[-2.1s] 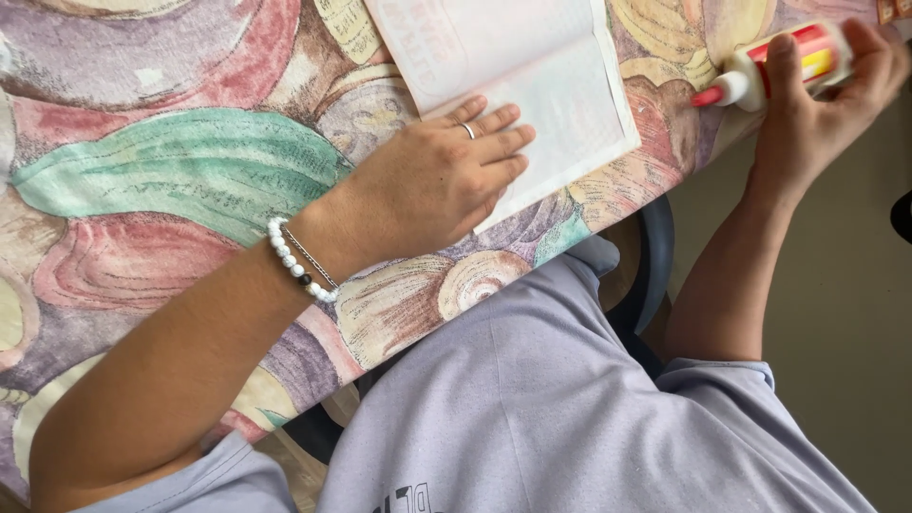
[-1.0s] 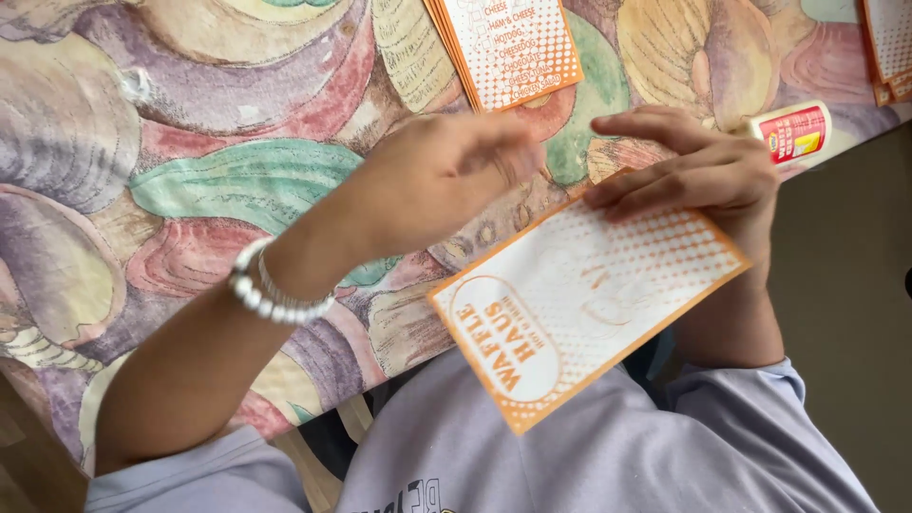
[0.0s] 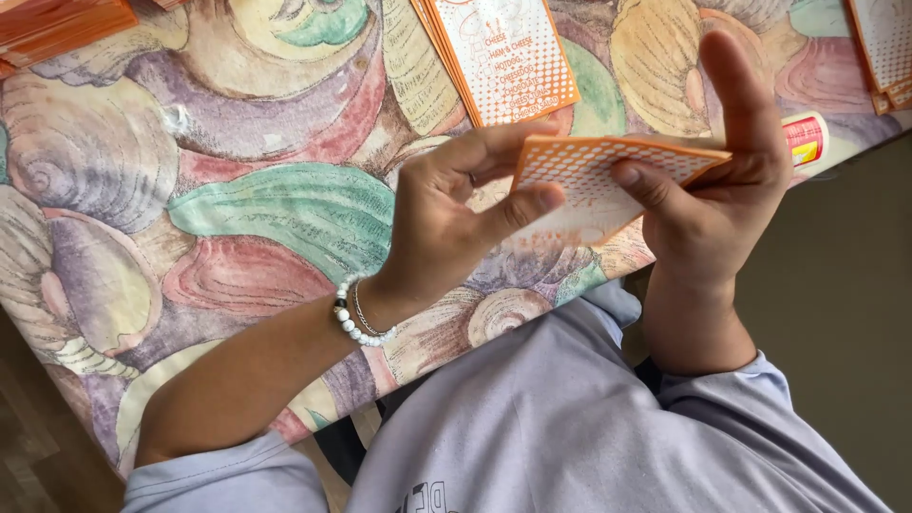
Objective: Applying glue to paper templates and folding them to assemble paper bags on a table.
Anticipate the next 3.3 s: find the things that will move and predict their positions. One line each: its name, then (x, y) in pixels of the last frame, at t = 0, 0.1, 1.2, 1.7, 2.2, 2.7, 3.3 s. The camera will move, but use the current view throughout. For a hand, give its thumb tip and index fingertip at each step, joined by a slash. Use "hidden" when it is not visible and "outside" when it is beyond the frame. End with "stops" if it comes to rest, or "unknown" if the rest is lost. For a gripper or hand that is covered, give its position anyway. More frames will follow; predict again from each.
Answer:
orange and white Waffle Haus paper bag: (606, 185) (600, 187) (563, 221) (599, 163) (601, 170) (603, 196) (562, 215)
left hand: (555, 193)/(554, 138) (550, 171)/(557, 138) (567, 199)/(561, 140) (521, 138)/(509, 128) (508, 126)/(503, 120) (509, 156)/(509, 149) (516, 289)/(520, 221)
right hand: (623, 167)/(725, 46) (615, 174)/(719, 59) (572, 219)/(587, 99) (670, 158)/(758, 55) (703, 140)/(817, 54) (663, 135)/(695, 88) (548, 201)/(528, 184)

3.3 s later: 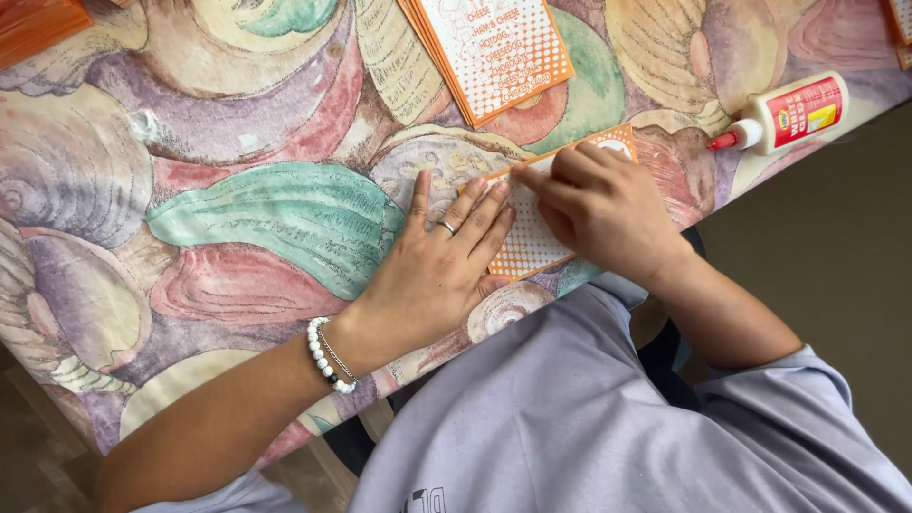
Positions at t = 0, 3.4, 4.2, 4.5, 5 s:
orange and white Waffle Haus paper bag: (556, 202) outside outside stops
small stack of Waffle Haus paper templates: (492, 46) (492, 46) (492, 46) (457, 25) (509, 21)
left hand: (512, 282)/(512, 211) (476, 208)/(483, 150) (478, 160)/(443, 58) (473, 44)/outside (464, 29)/outside
right hand: (541, 187)/(519, 171) outside (496, 67)/outside (493, 23)/outside outside/(558, 1)

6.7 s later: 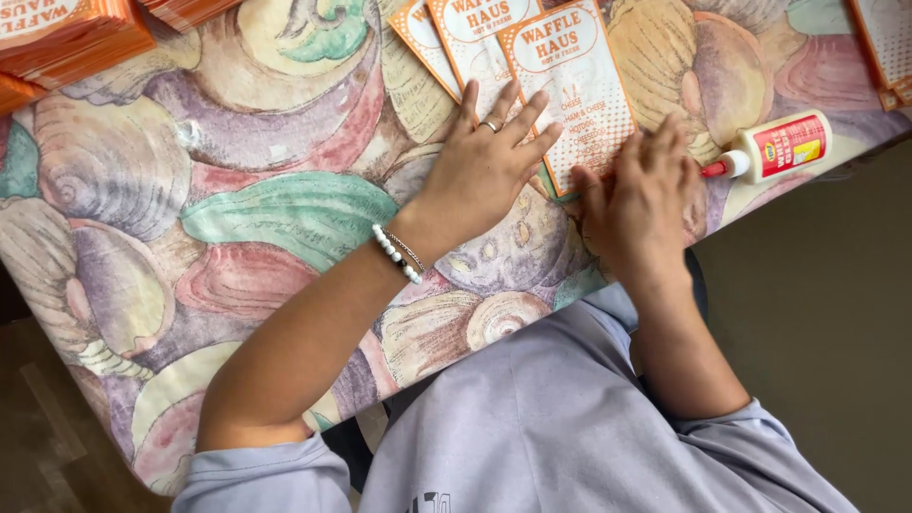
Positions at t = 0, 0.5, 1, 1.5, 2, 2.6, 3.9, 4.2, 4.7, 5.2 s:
white glue bottle with red tip: (777, 147) (777, 147) (777, 147) (780, 149) outside (543, 221) (607, 196) (579, 212) (580, 212) (689, 161)
orange and white Waffle Haus paper bag: (573, 97) (539, 104) (530, 119) stops
small stack of Waffle Haus paper templates: (470, 50) (439, 72) stops
left hand: (539, 165)/(559, 129) (449, 63)/(469, 42) (494, 203)/(522, 154) (525, 213)/(560, 166) (508, 206)/(548, 168) (475, 220)/(537, 184) (472, 217)/(537, 182) (472, 217)/(537, 181) (472, 218)/(536, 182) (485, 230)/(540, 182)
right hand: (577, 169)/(635, 132) (497, 246)/(504, 176) (588, 208)/(590, 142) (801, 175)/(780, 119) outside (516, 219)/(533, 214) (583, 183)/(610, 186) (565, 194)/(591, 187) (568, 195)/(594, 184) (682, 149)/(705, 161)

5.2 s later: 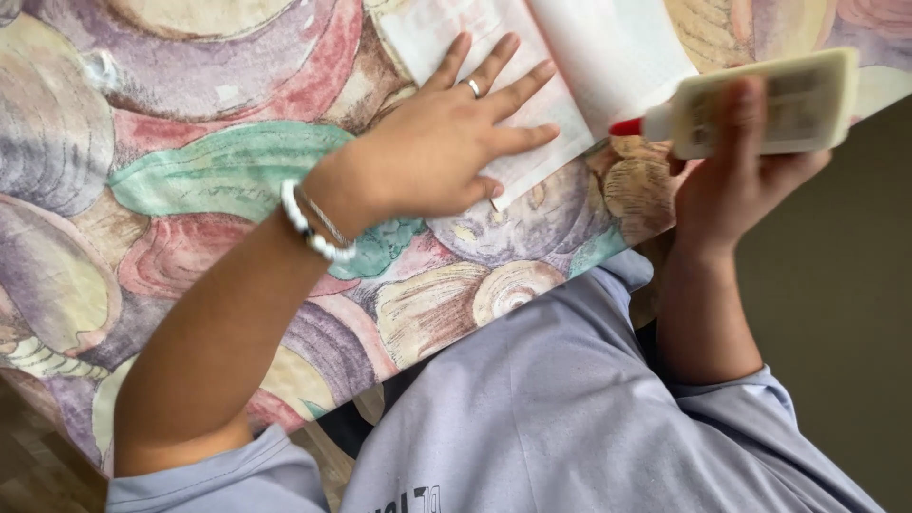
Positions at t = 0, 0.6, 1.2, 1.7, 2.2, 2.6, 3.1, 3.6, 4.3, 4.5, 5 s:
white glue bottle with red tip: (751, 107) (867, 94) (786, 84) (896, 101) (693, 196) (634, 213) (625, 220) (671, 197) (795, 138) (719, 169) (790, 137)
orange and white Waffle Haus paper bag: (549, 57) (562, 82) (565, 81) (570, 71) (551, 73) stops
left hand: (494, 191)/(559, 132) (580, 192)/(624, 124) (581, 192)/(627, 124) (619, 168)/(640, 88) (567, 184)/(601, 131) (543, 206)/(581, 152) stops
right hand: (745, 91)/(762, 106) (809, 85)/(875, 79) (721, 87)/(800, 85) (861, 89)/(850, 89) (631, 194)/(655, 174) (581, 216)/(605, 195) (588, 212)/(666, 201) (636, 178)/(662, 173) (755, 126)/(829, 148) (693, 147)/(749, 138) (765, 120)/(832, 138)

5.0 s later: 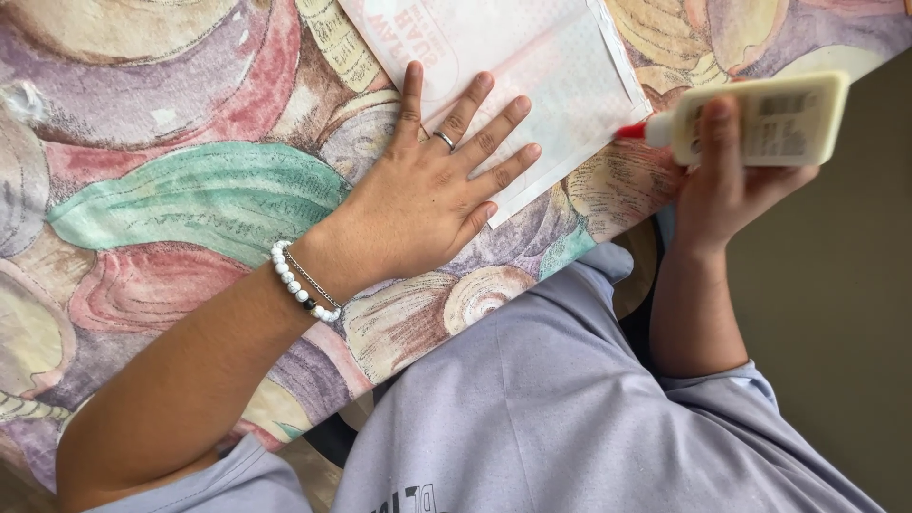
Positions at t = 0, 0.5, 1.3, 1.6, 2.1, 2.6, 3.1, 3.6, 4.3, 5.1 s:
white glue bottle with red tip: (748, 121) (825, 65) (767, 88) (730, 115) (759, 73) (719, 42) (741, 45) stops
orange and white Waffle Haus paper bag: (503, 68) (503, 68) (468, 66) (463, 62) (459, 67) (471, 62) (518, 47) (568, 135) (558, 264) (535, 133)
left hand: (502, 210)/(542, 150) (499, 206)/(539, 149) (461, 193)/(497, 155) (459, 190)/(496, 156) (456, 192)/(494, 156) (450, 166)/(483, 167) (447, 172)/(487, 163) (302, 56)/(358, 87) (518, 219)/(527, 203) (434, 148)/(419, 98)
right hand: (726, 104)/(793, 119) (799, 40)/(815, 14) (746, 62)/(818, 47) (698, 97)/(782, 90) (742, 48)/(789, 53) outside (559, 64)/outside (656, 135)/(687, 133) (773, 200)/outside (602, 141)/outside

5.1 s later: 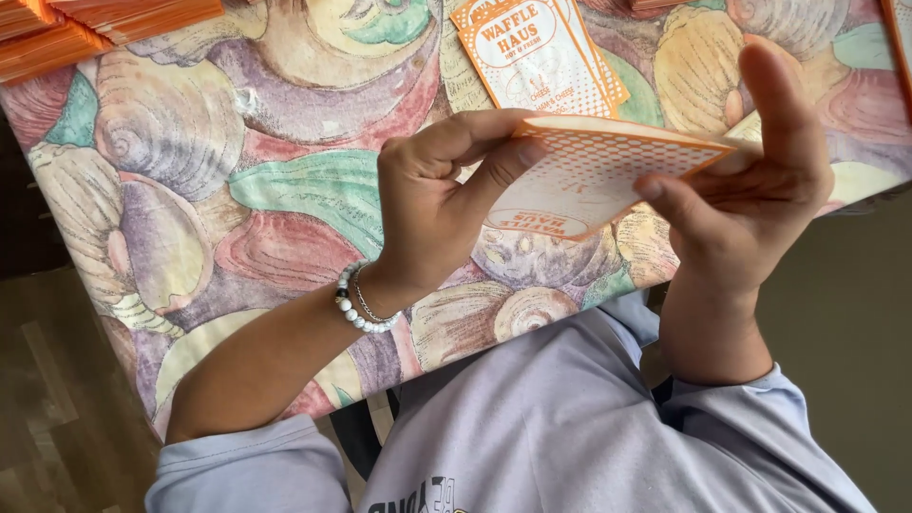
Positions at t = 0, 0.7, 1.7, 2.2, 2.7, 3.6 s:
orange and white Waffle Haus paper bag: (598, 174) (582, 188) (542, 140) (595, 133) (600, 146) (597, 208)
left hand: (539, 153)/(536, 121) (533, 156)/(542, 146) (499, 133)/(495, 64) (505, 107)/(475, 141) (501, 108)/(504, 102) (531, 274)/(540, 204)
right hand: (651, 182)/(778, 59) (640, 175)/(714, 73) (579, 192)/(616, 81) (693, 126)/(786, 50) (716, 117)/(817, 32) (635, 133)/(637, 121)

